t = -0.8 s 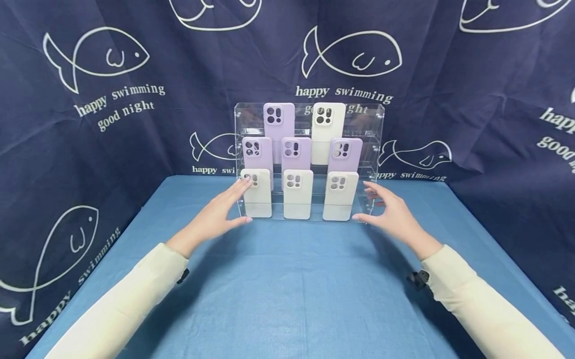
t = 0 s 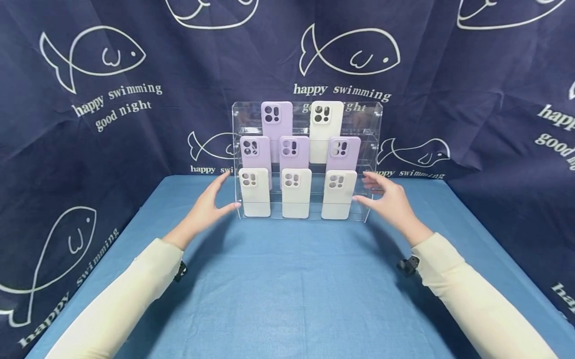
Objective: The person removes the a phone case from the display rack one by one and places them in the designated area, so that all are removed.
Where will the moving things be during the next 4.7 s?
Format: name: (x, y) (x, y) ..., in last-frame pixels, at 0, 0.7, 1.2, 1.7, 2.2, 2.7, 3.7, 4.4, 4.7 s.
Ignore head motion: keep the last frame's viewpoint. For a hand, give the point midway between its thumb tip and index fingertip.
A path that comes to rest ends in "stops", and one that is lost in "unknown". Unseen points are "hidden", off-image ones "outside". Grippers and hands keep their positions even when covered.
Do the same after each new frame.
white phone case: (339, 194) (339, 194) (339, 194) (339, 196) (338, 195) (339, 195) (340, 190) (342, 179) (342, 172)
right hand: (365, 185) (364, 176) (360, 178) (358, 178) (358, 181) (358, 188) (359, 183) (363, 172) (363, 165)

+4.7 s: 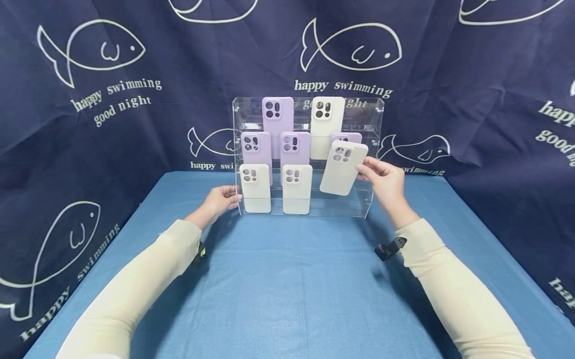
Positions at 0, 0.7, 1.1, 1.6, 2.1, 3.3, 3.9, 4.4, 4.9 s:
white phone case: (343, 169) (316, 179) (296, 188) (277, 199) (260, 215) (243, 236) (239, 236) stops
right hand: (364, 162) (335, 170) (318, 179) (297, 190) (281, 204) (262, 226) (257, 225) stops

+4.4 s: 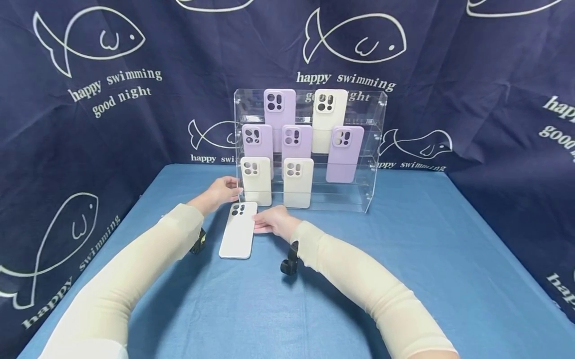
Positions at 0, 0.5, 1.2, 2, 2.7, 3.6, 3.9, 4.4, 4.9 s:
right hand: (257, 219) (256, 219) (257, 220) (257, 219) (259, 217) (266, 204) (267, 200) (270, 190) (274, 179)

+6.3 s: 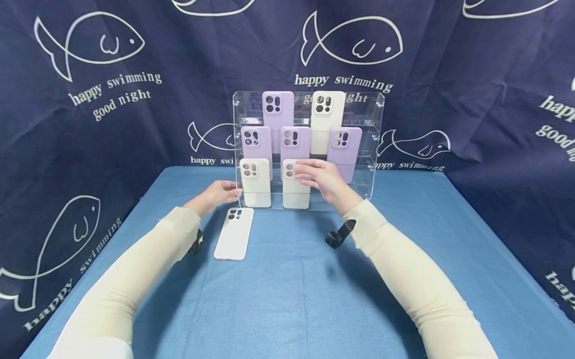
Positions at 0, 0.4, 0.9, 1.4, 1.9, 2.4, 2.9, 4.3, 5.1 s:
white phone case: (296, 183) (296, 183) (296, 183) (296, 183) (296, 183) (296, 183) (297, 183) (298, 168) (297, 165)
right hand: (301, 164) (312, 164) (319, 166) (319, 171) (317, 173) (315, 178) (316, 176) (318, 162) (318, 160)

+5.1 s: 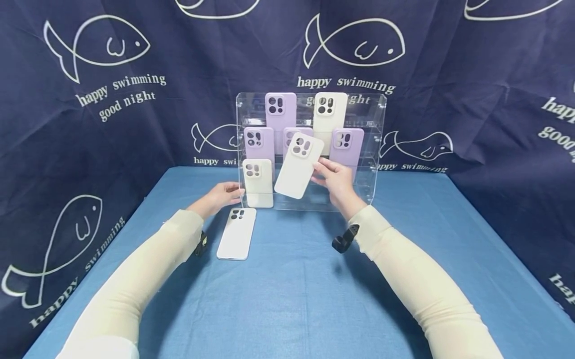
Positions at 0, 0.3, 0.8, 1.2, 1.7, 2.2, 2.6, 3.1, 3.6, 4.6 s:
white phone case: (299, 166) (295, 171) (292, 180) (287, 189) (281, 204) (277, 212) (274, 221) (270, 228) (267, 232) (265, 233)
right hand: (320, 161) (317, 166) (314, 174) (308, 182) (302, 195) (298, 203) (294, 210) (289, 218) (286, 221) (284, 224)

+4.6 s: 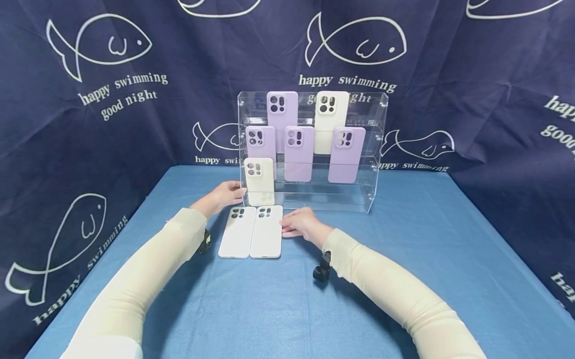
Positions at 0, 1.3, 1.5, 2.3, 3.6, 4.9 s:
right hand: (285, 222) (288, 221) (288, 220) (288, 217) (287, 181) (277, 179)

